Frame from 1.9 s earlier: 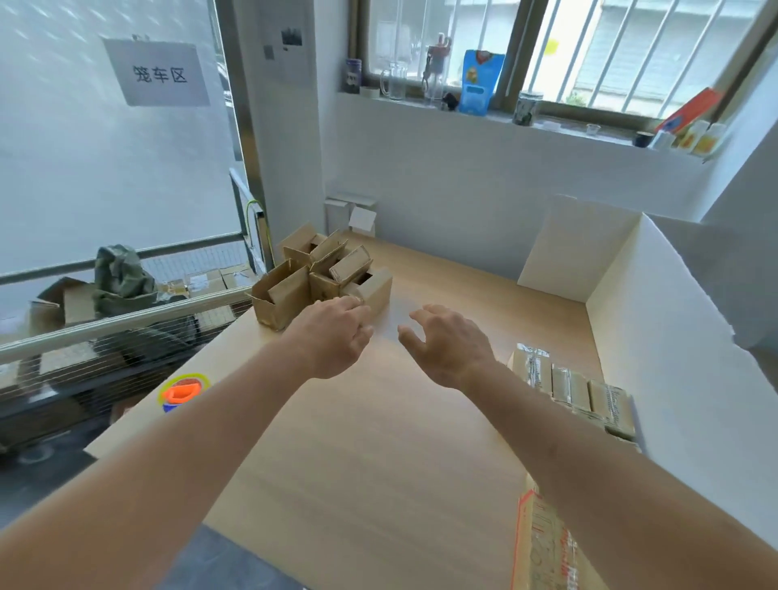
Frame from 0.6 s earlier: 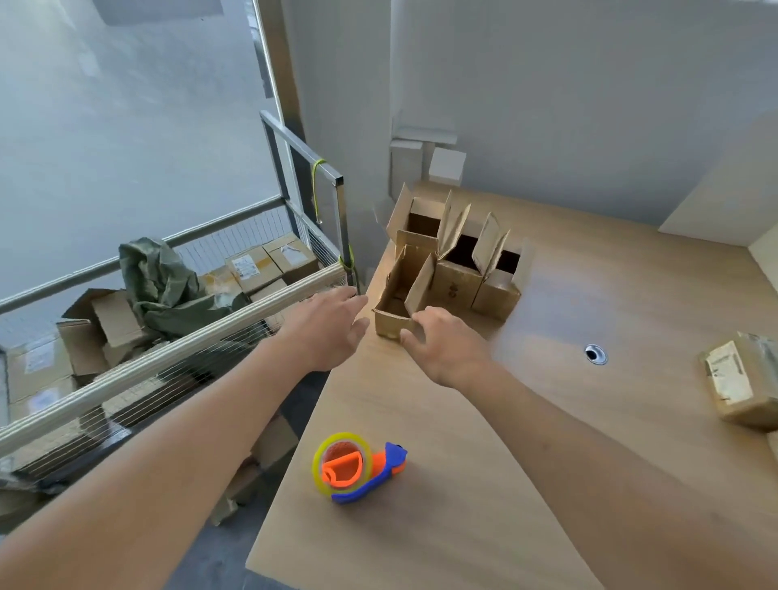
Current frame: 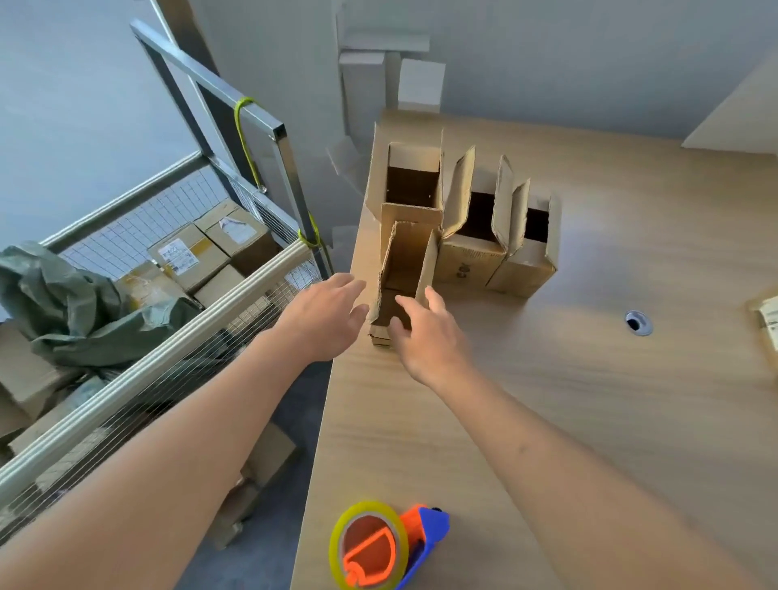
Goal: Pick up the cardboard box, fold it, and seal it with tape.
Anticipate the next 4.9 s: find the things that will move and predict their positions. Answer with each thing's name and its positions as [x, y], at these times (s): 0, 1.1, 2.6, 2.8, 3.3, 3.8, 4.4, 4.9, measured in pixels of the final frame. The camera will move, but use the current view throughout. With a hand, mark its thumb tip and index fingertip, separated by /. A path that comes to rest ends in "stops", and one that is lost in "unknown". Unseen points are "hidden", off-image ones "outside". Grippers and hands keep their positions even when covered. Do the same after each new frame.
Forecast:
small brown cardboard box: [405, 277] [487, 410] [530, 529] [531, 530] [524, 530] [525, 535] [482, 564] outside
blue and orange tape dispenser with yellow roll: [385, 545] [385, 545] [385, 545] [385, 545] [385, 545] [392, 546] [435, 544] [448, 546]
left hand: [368, 303]/[364, 283] [439, 427]/[444, 424] [513, 553]/[497, 523] [504, 547]/[506, 495] [514, 565]/[509, 516] outside/[408, 508] outside/[466, 552] outside/[492, 556]
right hand: [394, 315]/[400, 293] [564, 473]/[539, 411] [543, 577]/[565, 513] outside/[565, 513] [566, 547]/[547, 490] [578, 546]/[546, 493] [499, 555]/[502, 511] [548, 564]/[529, 531]

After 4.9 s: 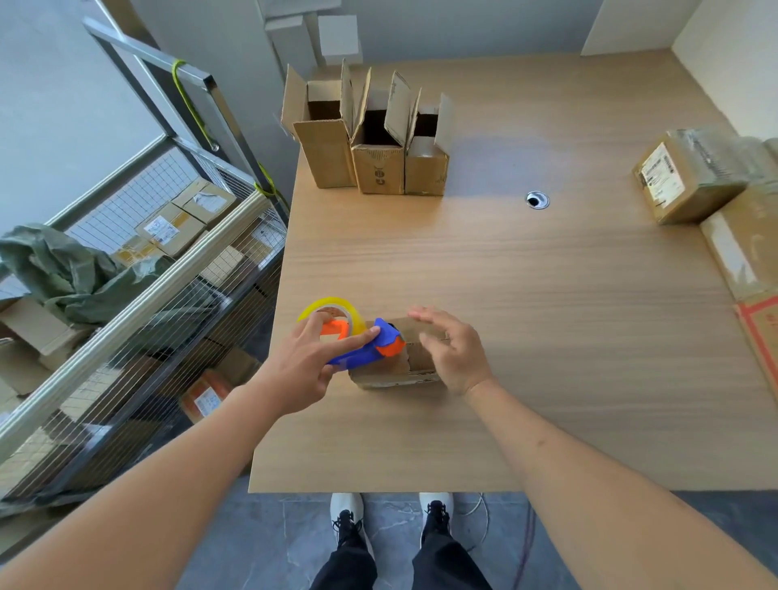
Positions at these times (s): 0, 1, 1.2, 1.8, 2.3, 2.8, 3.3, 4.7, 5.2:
blue and orange tape dispenser with yellow roll: [350, 335] [352, 333] [351, 333] [351, 332] [355, 334] [358, 335] [359, 333] [357, 355] [273, 365]
left hand: [333, 363]/[372, 324] [331, 362]/[374, 323] [330, 361]/[372, 321] [351, 361]/[377, 323] [365, 355]/[385, 319] [368, 349]/[395, 316] [372, 346]/[399, 313] [370, 340]/[394, 315] [286, 353]/[311, 340]
right hand: [425, 338]/[410, 318] [406, 336]/[397, 326] [404, 334]/[398, 329] [400, 328]/[407, 325] [423, 330]/[416, 333] [471, 337]/[468, 341] [469, 340]/[467, 341] [424, 323]/[423, 295] [412, 326]/[420, 300]

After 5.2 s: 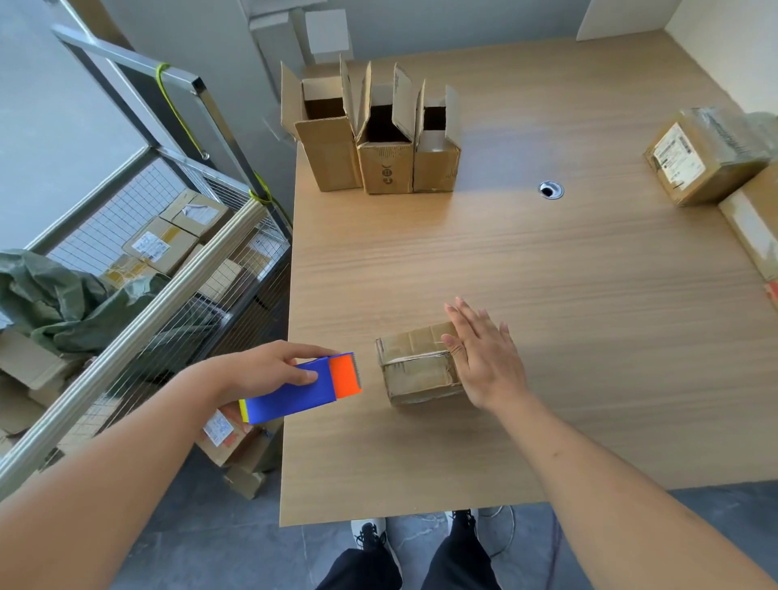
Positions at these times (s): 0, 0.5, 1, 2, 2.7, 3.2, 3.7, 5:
small brown cardboard box: [430, 361] [431, 358] [432, 351] [429, 352] [432, 359] [452, 375] [452, 375] [438, 354]
blue and orange tape dispenser with yellow roll: [300, 387] [322, 406] [337, 410] [320, 399] [355, 395] [407, 425] [409, 449] [391, 432]
left hand: [314, 372]/[339, 356] [333, 390]/[351, 370] [347, 391]/[363, 376] [332, 375]/[341, 351] [349, 407]/[368, 355] [396, 432]/[423, 381] [397, 448]/[421, 399] [390, 416]/[413, 383]
right hand: [447, 333]/[450, 303] [444, 341]/[452, 311] [376, 359]/[433, 310] [377, 369]/[427, 312] [432, 407]/[412, 350] [443, 388]/[442, 393] [481, 397]/[476, 398] [444, 380]/[436, 340]

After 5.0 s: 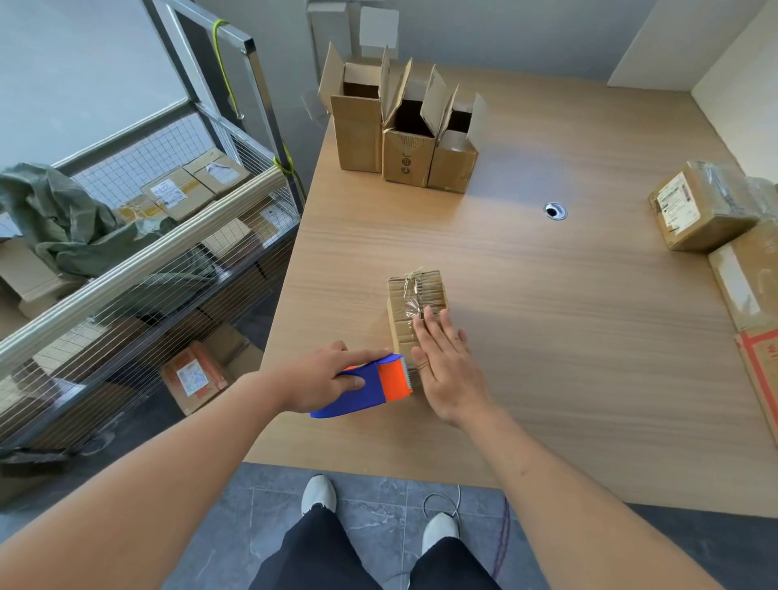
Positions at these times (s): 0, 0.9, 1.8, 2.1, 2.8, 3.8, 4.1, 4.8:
small brown cardboard box: [418, 324] [417, 325] [445, 339] [444, 317] [427, 311] stops
blue and orange tape dispenser with yellow roll: [360, 384] [320, 394] [324, 357] [324, 358] [350, 375] [378, 390] [345, 371] [360, 354]
left hand: [361, 371]/[390, 344] [331, 369]/[346, 367] [326, 355]/[349, 312] [325, 355]/[350, 315] [339, 381]/[376, 339] [366, 375]/[402, 340] [347, 351]/[382, 325] [362, 337]/[392, 322]
right hand: [419, 346]/[419, 314] [401, 360]/[417, 315] [399, 344]/[418, 314] [420, 361]/[416, 324] [390, 356]/[386, 362] [420, 366]/[417, 363] [474, 352]/[474, 354] [457, 335]/[451, 318]

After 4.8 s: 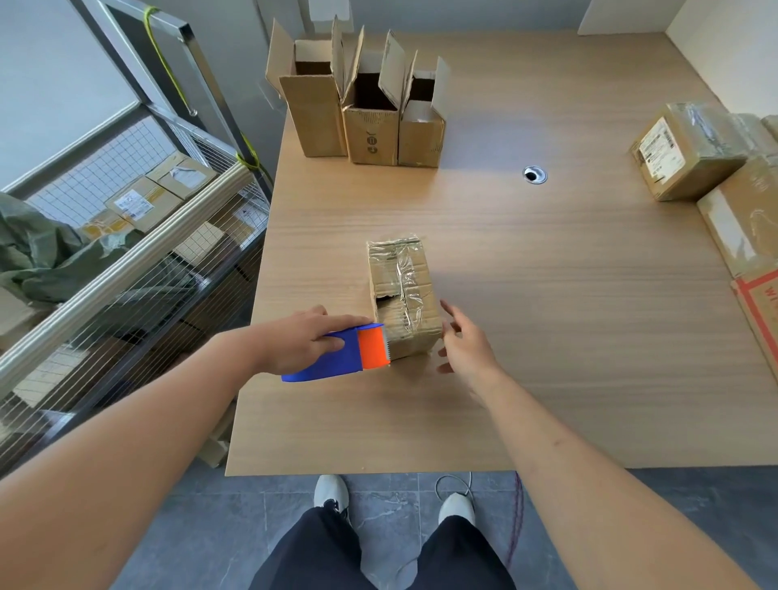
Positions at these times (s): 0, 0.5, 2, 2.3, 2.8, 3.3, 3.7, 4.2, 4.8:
small brown cardboard box: [404, 296] [391, 287] [391, 285] [390, 285] [393, 300] [397, 299] [398, 300] [411, 300] [416, 301]
blue and orange tape dispenser with yellow roll: [336, 352] [346, 359] [308, 350] [311, 349] [299, 358] stops
left hand: [339, 333]/[369, 313] [342, 344]/[369, 316] [339, 355]/[334, 316] [335, 352]/[333, 314] [362, 331]/[372, 301] [383, 357]/[405, 327] [383, 357]/[404, 323] [416, 354]/[417, 303] [419, 357]/[421, 302]
right hand: [440, 318]/[432, 301] [410, 314]/[405, 285] [381, 333]/[403, 289] [384, 333]/[407, 296] [388, 352]/[408, 292] [412, 354]/[412, 307] [422, 350]/[412, 307] [443, 347]/[452, 315] [463, 342]/[455, 303]

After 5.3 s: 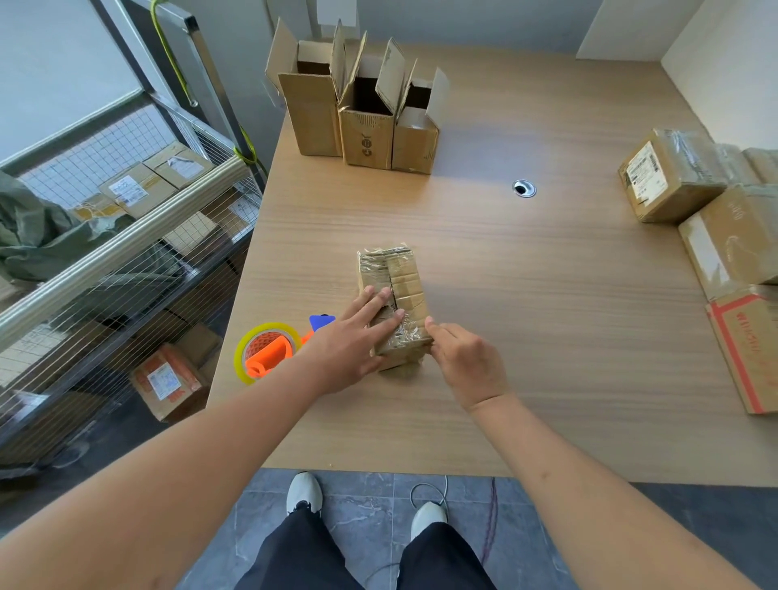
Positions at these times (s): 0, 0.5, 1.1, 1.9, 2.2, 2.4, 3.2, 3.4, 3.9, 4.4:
small brown cardboard box: [394, 304] [403, 312] [419, 316] [410, 303] [403, 303] [403, 302] [405, 310] stops
left hand: [387, 356]/[401, 306] [386, 345]/[405, 314] [397, 341]/[400, 309] [404, 358]/[398, 340] [390, 360]/[399, 337] [386, 360]/[398, 332] [401, 368]/[420, 325] [400, 358]/[422, 326] [396, 351]/[412, 323] [387, 331]/[403, 304]
right hand: [433, 349]/[428, 317] [404, 376]/[425, 314] [481, 348]/[449, 302] [411, 358]/[420, 331] [421, 363]/[421, 334] [420, 359]/[419, 332] [453, 347]/[451, 311] [419, 354]/[427, 312] [399, 372]/[431, 313] [395, 377]/[432, 319]

